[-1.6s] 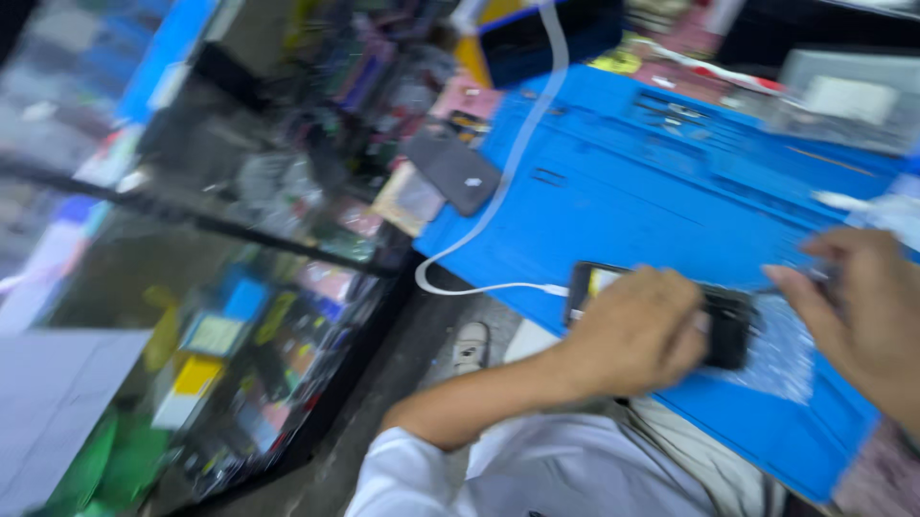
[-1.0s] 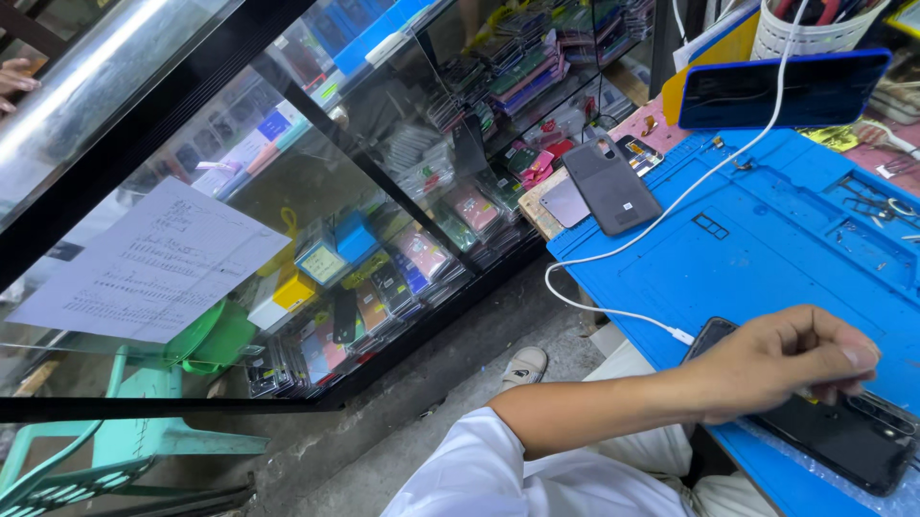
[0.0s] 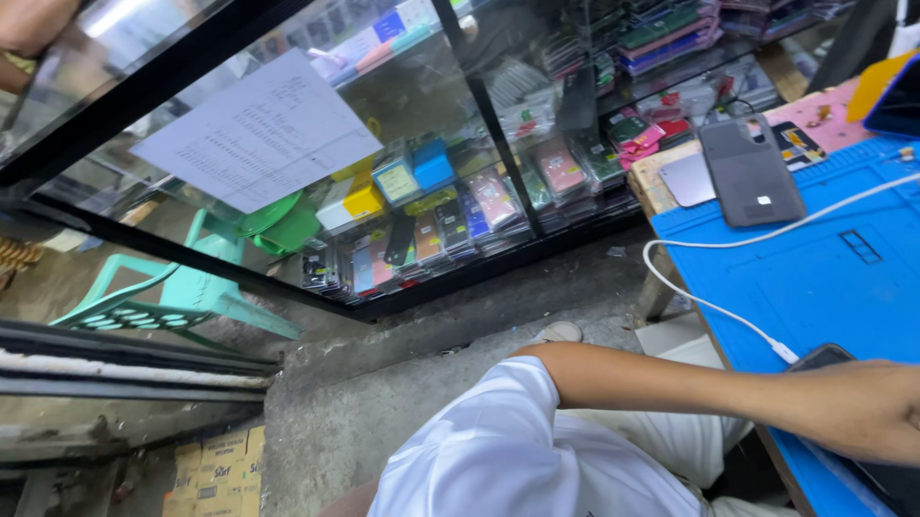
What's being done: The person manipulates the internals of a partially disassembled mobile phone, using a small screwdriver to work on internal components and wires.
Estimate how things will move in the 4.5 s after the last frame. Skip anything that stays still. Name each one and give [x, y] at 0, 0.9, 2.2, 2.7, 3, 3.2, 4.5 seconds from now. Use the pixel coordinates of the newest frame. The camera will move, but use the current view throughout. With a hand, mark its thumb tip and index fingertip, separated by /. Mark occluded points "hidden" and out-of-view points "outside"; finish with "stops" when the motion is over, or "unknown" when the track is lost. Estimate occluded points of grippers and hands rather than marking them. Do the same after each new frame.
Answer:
opened black phone with exposed battery: [877, 431] outside [899, 460] [899, 460] [899, 460] [899, 460] outside
left hand: outside [911, 477]/outside outside unknown

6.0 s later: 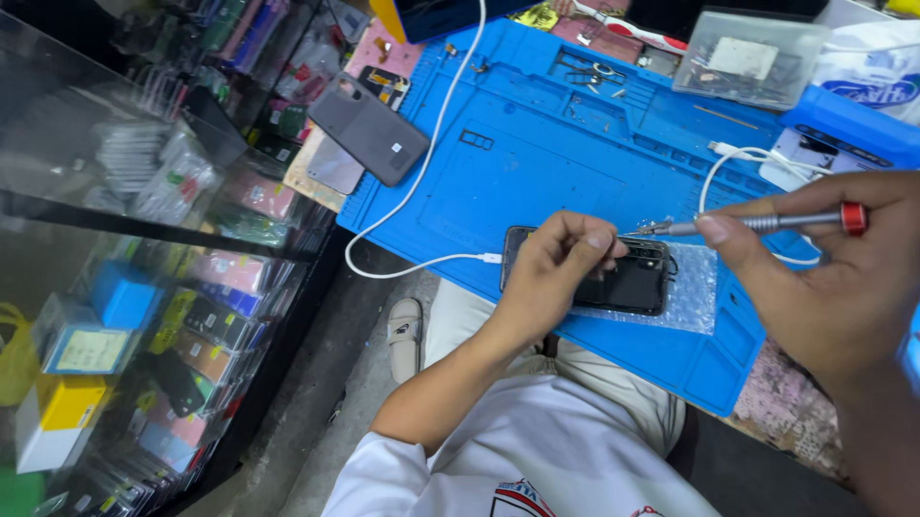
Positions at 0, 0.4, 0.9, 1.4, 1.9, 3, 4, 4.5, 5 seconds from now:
silver screwdriver with red cap: [755, 223] [730, 220] [718, 230] [697, 245] [711, 221] [663, 222] [667, 218] [668, 207] [660, 227]
left hand: [603, 236]/[610, 233] [589, 229]/[606, 237] [580, 229]/[592, 236] [584, 228]/[594, 235] [600, 251]/[616, 237] [552, 211]/[566, 179] [586, 111]/[583, 99] [599, 156]/[581, 150] [606, 313]/[598, 299]
right hand: [710, 232]/[772, 204] [699, 225]/[788, 191] [698, 241]/[778, 207] [681, 252]/[747, 217] [677, 235]/[740, 192] [638, 236]/[660, 188] [638, 232]/[667, 196] [643, 219]/[671, 177] [640, 237]/[673, 192]

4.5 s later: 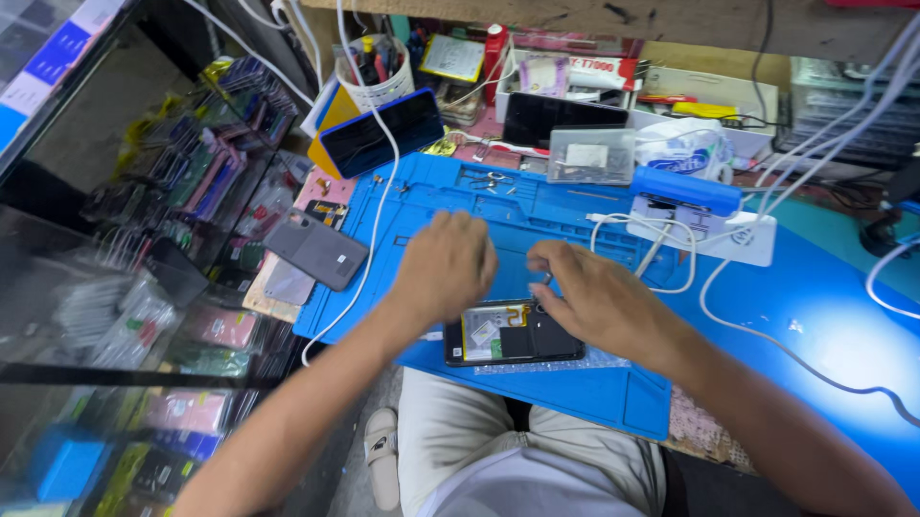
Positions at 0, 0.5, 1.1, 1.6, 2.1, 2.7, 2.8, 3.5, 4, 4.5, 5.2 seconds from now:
silver screwdriver with red cap: [548, 277] [543, 293] [575, 286] [581, 288] [606, 309] [588, 319] [587, 321] [585, 317] stops
left hand: [492, 248]/[478, 246] [523, 371]/[514, 361] [479, 294]/[489, 295] [496, 298]/[503, 299] [552, 357]/[570, 328] [550, 357]/[565, 328] [550, 358]/[565, 328] [544, 360]/[553, 320] [520, 360]/[519, 308] [472, 221]/[470, 223] [484, 232]/[468, 236]
right hand: [533, 290]/[543, 255] [533, 303]/[543, 265] [557, 289]/[598, 265] [566, 296]/[607, 274] [594, 326]/[615, 293] [580, 338]/[592, 309] [578, 338]/[588, 309] [575, 332]/[584, 302] [575, 328]/[576, 293] [589, 331]/[584, 295] [579, 329]/[586, 296]

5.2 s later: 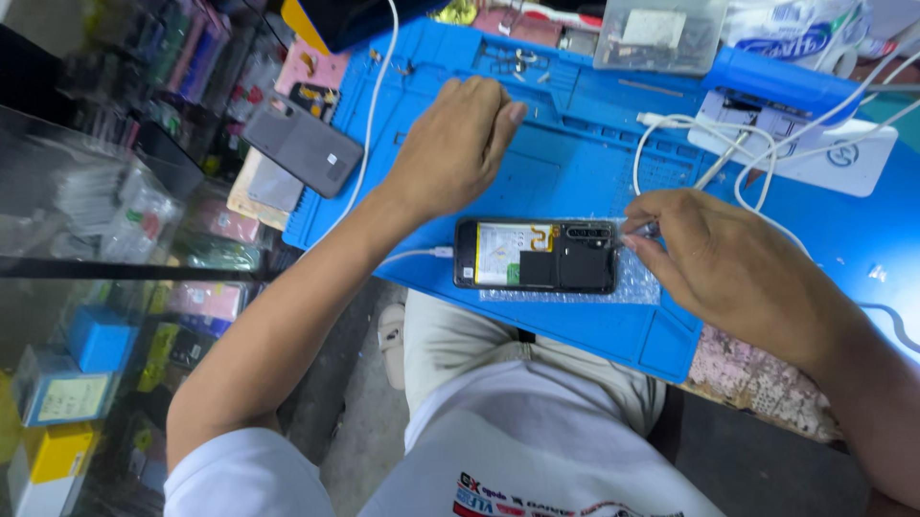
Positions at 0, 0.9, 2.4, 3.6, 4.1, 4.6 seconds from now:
silver screwdriver with red cap: [643, 231] [681, 233] [625, 225] stops
left hand: [517, 118]/[496, 122] [554, 203]/[567, 220] [568, 278]/[592, 235] [484, 141]/[501, 112] [513, 102]/[510, 95] [510, 98]/[510, 90]
right hand: [626, 251]/[644, 209] [663, 227]/[741, 225] [616, 245]/[631, 210] [607, 240]/[614, 188] [612, 241]/[627, 196] [615, 239]/[630, 194]

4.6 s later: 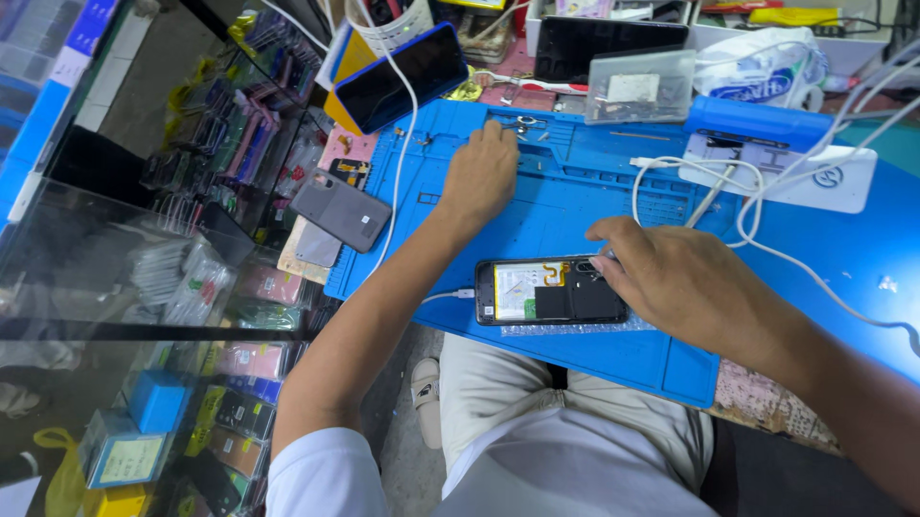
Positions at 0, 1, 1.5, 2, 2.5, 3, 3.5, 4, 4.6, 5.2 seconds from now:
silver screwdriver with red cap: [604, 256] [606, 267] [607, 272] [605, 255] [598, 248] [600, 247] [631, 227] [622, 233] [629, 232] [618, 260]
left hand: [504, 156]/[503, 150] [505, 137]/[493, 127] [549, 274]/[546, 263] [556, 333]/[554, 316] [561, 345]/[561, 324] [563, 348]/[559, 329] [554, 312]/[560, 294] [517, 239]/[528, 240] [514, 237]/[523, 242] [556, 307]/[569, 281]
right hand: [599, 272]/[606, 232] [596, 266]/[606, 235] [604, 288]/[618, 268] [585, 269]/[597, 245] [584, 260]/[595, 227] [588, 262]/[601, 233] [617, 230]/[655, 213] [613, 227]/[657, 213] [619, 240]/[671, 218] [599, 275]/[618, 247]

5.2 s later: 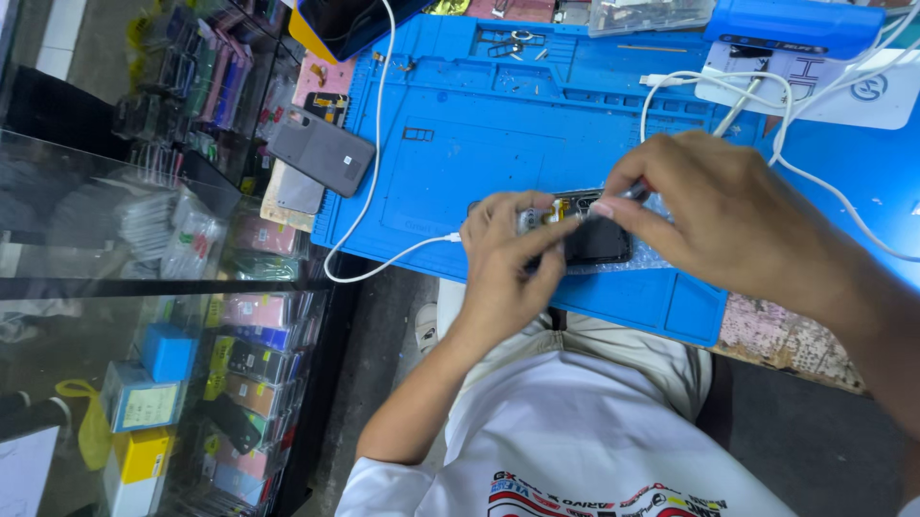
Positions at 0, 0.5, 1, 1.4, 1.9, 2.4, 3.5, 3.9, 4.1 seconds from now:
silver screwdriver with red cap: [628, 197] [596, 207] [592, 192] [610, 189] [606, 181] [596, 194] [603, 190] [648, 185] [651, 188]
left hand: [557, 253]/[572, 223] [560, 264]/[571, 227] [503, 100]/[509, 82] [506, 52]/[503, 50] [513, 46]/[514, 30] [532, 38]/[521, 22] [556, 258]/[554, 237] [523, 193]/[535, 191] [525, 188]/[538, 188]
right hand: [605, 215]/[628, 181] [585, 228]/[606, 197] [584, 218]/[593, 175] [600, 206]/[598, 166] [608, 187]/[609, 152] [583, 204]/[590, 165] [586, 205]/[603, 169] [624, 179]/[682, 158] [629, 182]/[697, 161]

